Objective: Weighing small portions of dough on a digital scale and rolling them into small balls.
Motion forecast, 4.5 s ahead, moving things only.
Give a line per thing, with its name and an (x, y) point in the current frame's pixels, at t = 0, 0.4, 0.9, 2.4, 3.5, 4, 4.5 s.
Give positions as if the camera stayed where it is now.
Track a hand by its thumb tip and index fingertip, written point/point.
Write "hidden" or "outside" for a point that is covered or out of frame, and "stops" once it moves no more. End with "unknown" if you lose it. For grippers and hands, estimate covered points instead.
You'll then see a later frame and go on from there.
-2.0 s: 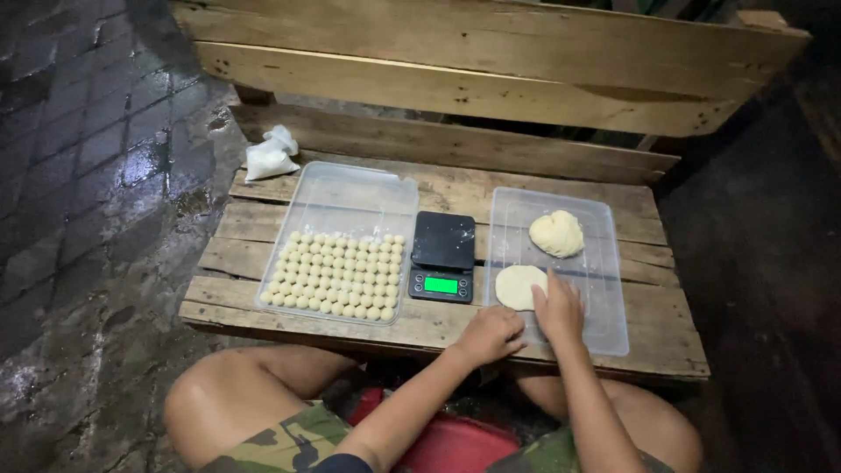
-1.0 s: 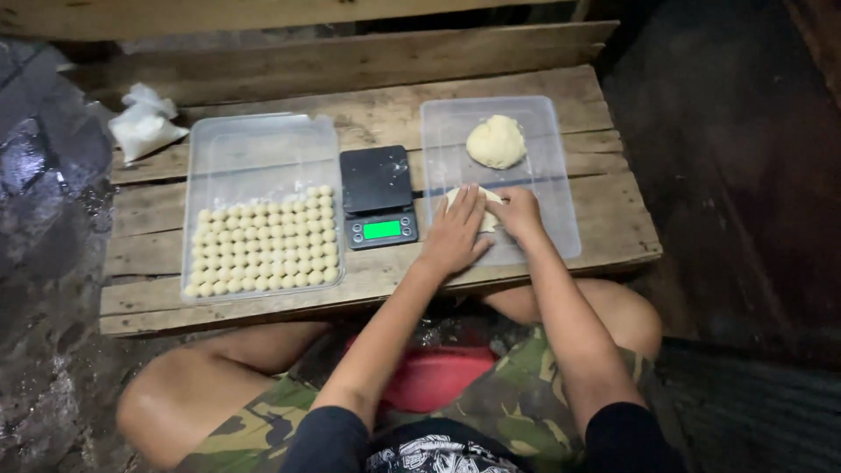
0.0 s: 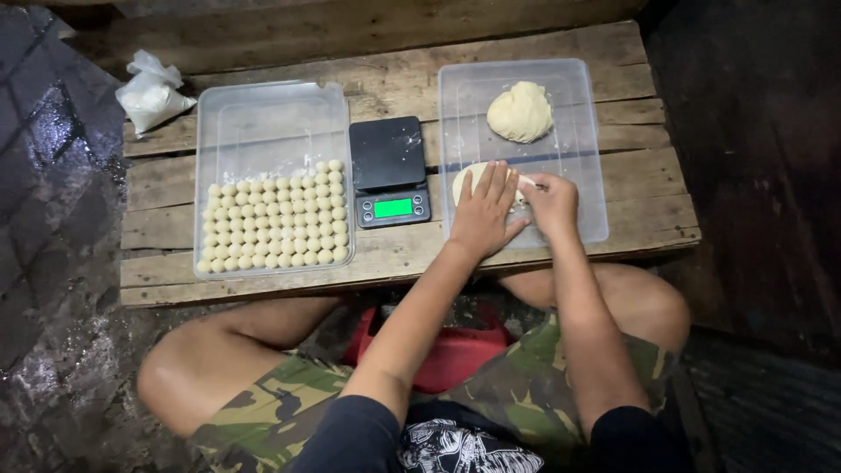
small dough portion: (524, 183) (559, 174) (488, 232) (382, 159) stops
left hand: (527, 223)/(513, 172) (529, 222)/(516, 174) (474, 235)/(484, 228) (491, 306)/(495, 307) (507, 221)/(508, 182) (452, 324)/(457, 322) (455, 317)/(454, 323)
right hand: (524, 185)/(524, 179) (564, 173)/(567, 171) (519, 246)/(526, 206) (511, 186)/(518, 181) (527, 176)/(525, 161) (382, 158)/(381, 159) (382, 157)/(385, 155)

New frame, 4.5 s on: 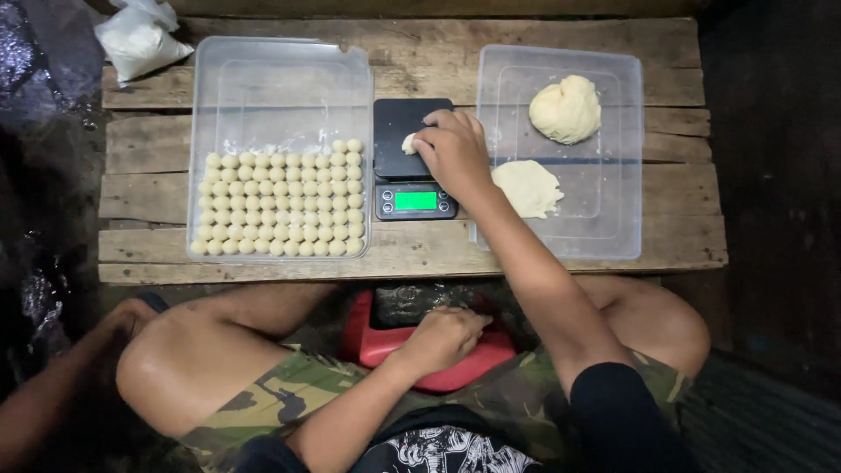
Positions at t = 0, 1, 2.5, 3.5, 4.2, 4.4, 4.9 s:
right hand: (414, 145)/(417, 143) (560, 183)/(562, 184) (414, 142)/(429, 140) (563, 182)/(564, 177) (547, 155)/(541, 158) (453, 141)/(455, 152) (423, 141)/(450, 143)

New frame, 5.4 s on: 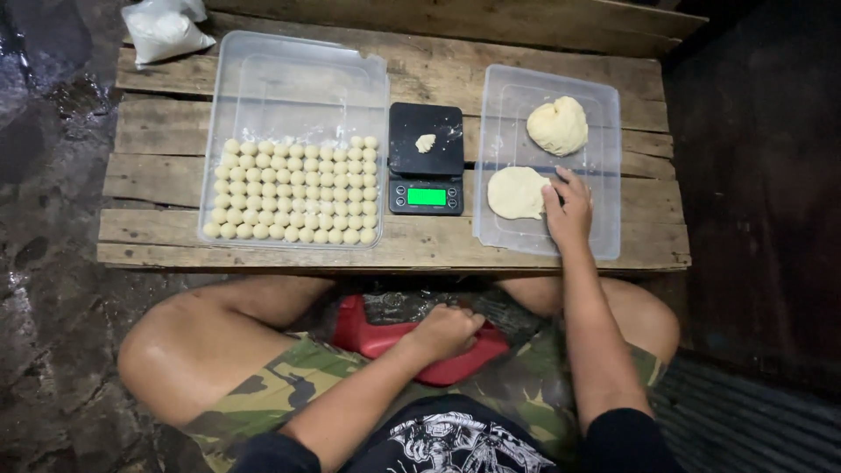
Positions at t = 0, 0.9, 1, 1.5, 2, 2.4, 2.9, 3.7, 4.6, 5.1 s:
small dough portion: (424, 143) hidden hidden hidden (417, 120) (401, 131) (416, 129) (431, 141) (431, 141) (438, 148)
left hand: (471, 340)/(475, 323) (407, 157)/(435, 131) (402, 158)/(427, 130) (423, 159)/(421, 145) (424, 124)/(423, 111) (409, 136)/(404, 116) (420, 129)/(420, 121) (417, 161)/(426, 151) (413, 155)/(412, 132) (433, 157)/(429, 146)
right hand: (546, 185)/(547, 183) (554, 187)/(554, 184) (554, 188)/(554, 185) (558, 188)/(558, 186) (568, 185)/(566, 178) (447, 222)/(455, 199) (460, 219)/(479, 187) (478, 211)/(507, 184) (485, 207)/(499, 189) (486, 209)/(502, 191)

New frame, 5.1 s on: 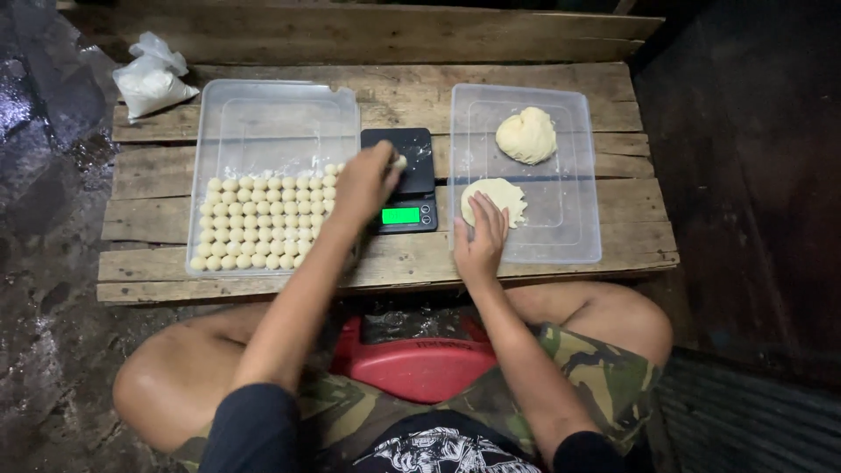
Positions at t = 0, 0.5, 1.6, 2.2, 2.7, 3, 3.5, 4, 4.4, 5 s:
small dough portion: (399, 163) hidden (409, 399) hidden hidden hidden hidden hidden (301, 261) (306, 161)
left hand: (397, 173)/(392, 162) (438, 308)/(453, 270) (383, 362)/(409, 288) (419, 347)/(447, 302) (441, 341)/(439, 297) (439, 333)/(449, 307) (415, 353)/(424, 329) (394, 325)/(398, 306) (313, 263)/(306, 238) (310, 162)/(301, 159)
right hand: (455, 217)/(468, 199) (440, 452)/(425, 365) (434, 469)/(439, 346) (387, 329)/(417, 292) (443, 357)/(450, 304) (430, 379)/(434, 319) (423, 340)/(428, 298) (645, 285)/(652, 290) (630, 279)/(619, 281) (640, 277)/(632, 285)

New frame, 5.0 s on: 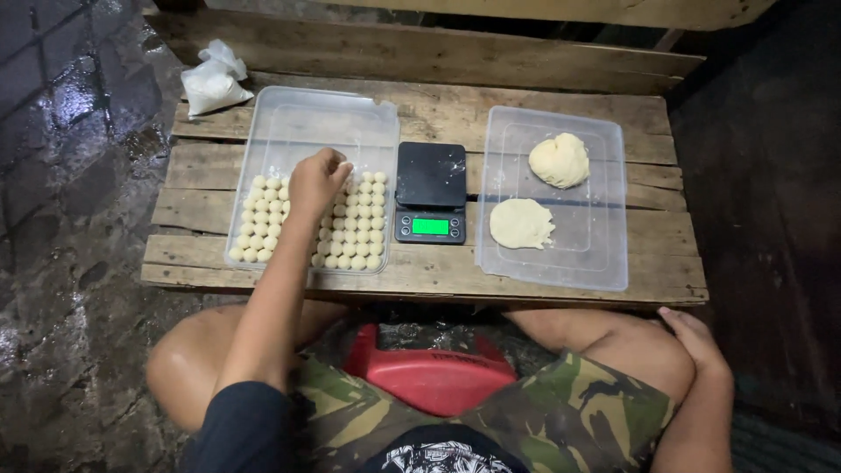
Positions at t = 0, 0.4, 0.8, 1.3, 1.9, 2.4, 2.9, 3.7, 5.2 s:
small dough portion: hidden hidden hidden hidden hidden (553, 217) (548, 212) (489, 286) (428, 183)
left hand: (347, 168)/(340, 165) (360, 185)/(359, 167) (404, 200)/(394, 171) (532, 269)/(532, 244) (536, 264)/(532, 217) (535, 267)/(531, 218) (535, 264)/(533, 219) (501, 311)/(502, 290) (469, 333)/(469, 330)
right hand: (666, 310)/(657, 318) (675, 309)/(664, 316) (688, 305)/(694, 305) (547, 227)/(561, 205) (538, 218)/(542, 213) (554, 223)/(551, 220) (543, 216)/(548, 211) (493, 297)/(512, 265) (555, 242)/(571, 229)

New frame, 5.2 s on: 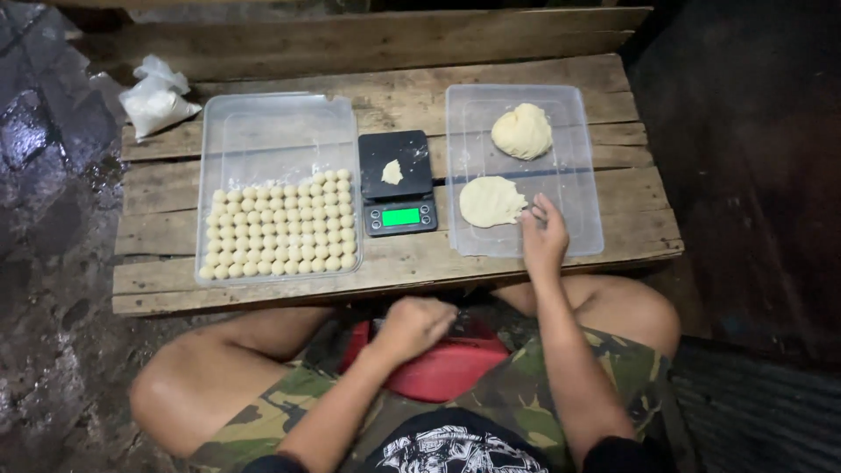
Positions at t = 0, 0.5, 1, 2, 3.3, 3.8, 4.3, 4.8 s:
left hand: (450, 315)/(451, 313) (507, 287)/(514, 251) (514, 240)/(511, 199) (488, 331)/(496, 306) (483, 367)/(487, 354) (467, 387)/(463, 389) (381, 183)/(367, 173) (402, 186)/(395, 172)
right hand: (526, 215)/(541, 199) (514, 204)/(523, 193) (516, 205)/(522, 199) (452, 222)/(457, 188) (516, 207)/(536, 185) (539, 219)/(565, 202) (475, 198)/(479, 186) (411, 179)/(410, 173)

